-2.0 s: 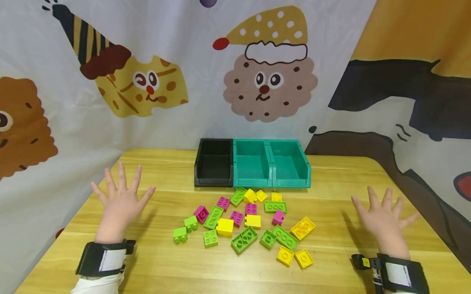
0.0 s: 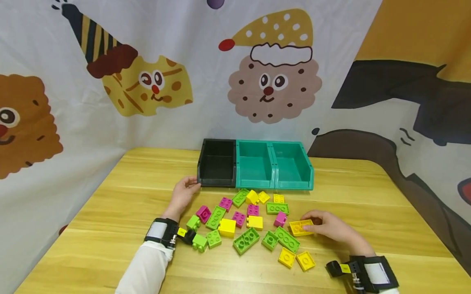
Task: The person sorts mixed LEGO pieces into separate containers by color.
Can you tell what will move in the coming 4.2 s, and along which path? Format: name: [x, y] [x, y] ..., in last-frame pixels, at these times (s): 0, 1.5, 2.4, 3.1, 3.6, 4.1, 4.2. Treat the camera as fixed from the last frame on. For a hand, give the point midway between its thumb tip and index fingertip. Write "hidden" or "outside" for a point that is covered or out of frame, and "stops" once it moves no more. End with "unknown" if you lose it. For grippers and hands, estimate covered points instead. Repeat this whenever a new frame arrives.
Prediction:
long yellow brick: [301, 228] [287, 174] [284, 176] [288, 176] stops
right hand: [305, 226] [294, 173] [290, 171] [288, 198] [282, 218] [280, 223] [280, 222]

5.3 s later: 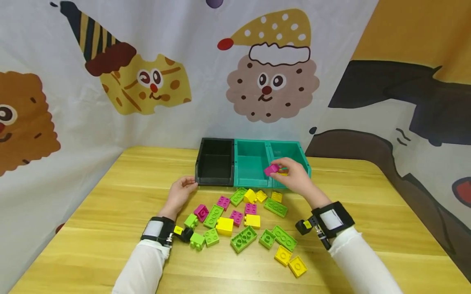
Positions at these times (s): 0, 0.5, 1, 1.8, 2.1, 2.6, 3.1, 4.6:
small pink brick: [272, 170] [254, 167] [248, 174] stops
right hand: [273, 171] [257, 168] [250, 174] [257, 170] [275, 179] [293, 196] [286, 206] [277, 234]

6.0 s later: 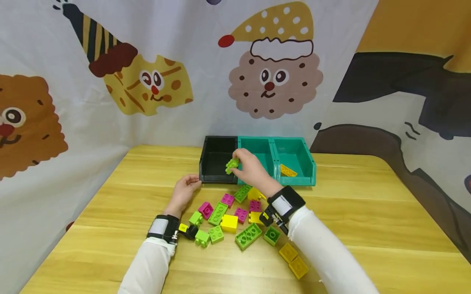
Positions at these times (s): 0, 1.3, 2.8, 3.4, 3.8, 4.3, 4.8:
long green brick: hidden hidden [280, 203] [279, 203] [280, 200] [257, 186] [227, 171]
right hand: [234, 167] [219, 178] [287, 208] [288, 210] [288, 207] [264, 190] [231, 173]

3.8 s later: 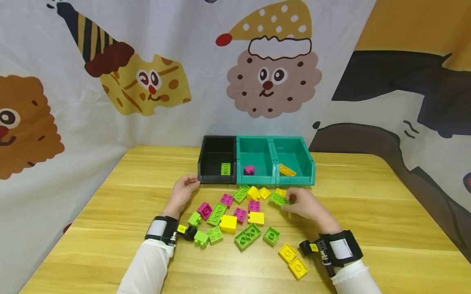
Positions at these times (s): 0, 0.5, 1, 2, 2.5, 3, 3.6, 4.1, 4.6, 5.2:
long green brick: [279, 200] [256, 185] [226, 171] [218, 168] stops
square yellow brick: [288, 252] [288, 252] [288, 252] [288, 252] [288, 252] [288, 252] [288, 252] [284, 249] [285, 238] [288, 191]
right hand: [288, 206] [263, 190] [229, 173] [220, 180] [233, 170] [269, 200] [286, 249] [286, 254] [290, 243] [289, 193]

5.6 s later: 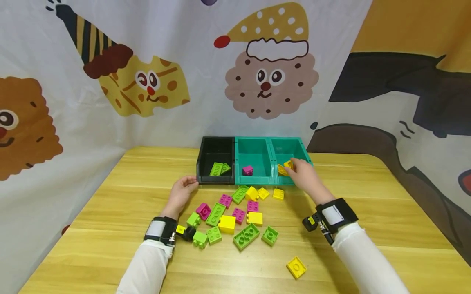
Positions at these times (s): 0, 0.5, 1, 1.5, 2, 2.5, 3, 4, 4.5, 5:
square yellow brick: [297, 268] [297, 268] [297, 268] [297, 268] [297, 268] [295, 267] [294, 258] [288, 168] [286, 163] [281, 165]
right hand: [291, 163] [288, 166] [289, 165] [281, 193] [289, 239] [291, 265] [294, 267] [289, 169] [290, 165] [286, 167]

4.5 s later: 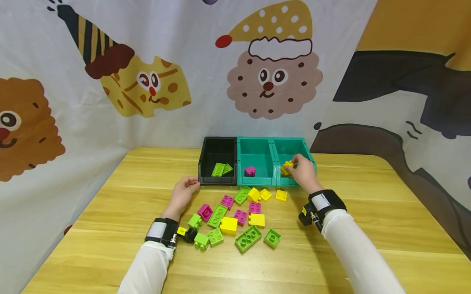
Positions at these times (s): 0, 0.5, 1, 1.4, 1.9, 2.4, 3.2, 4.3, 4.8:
square green brick: [272, 238] [272, 238] [272, 238] [272, 238] [272, 238] [272, 238] [271, 234] [226, 174] [222, 167]
right hand: [293, 166] [288, 168] [288, 164] [281, 181] [276, 203] [268, 241] [273, 242] [226, 176] [226, 168]

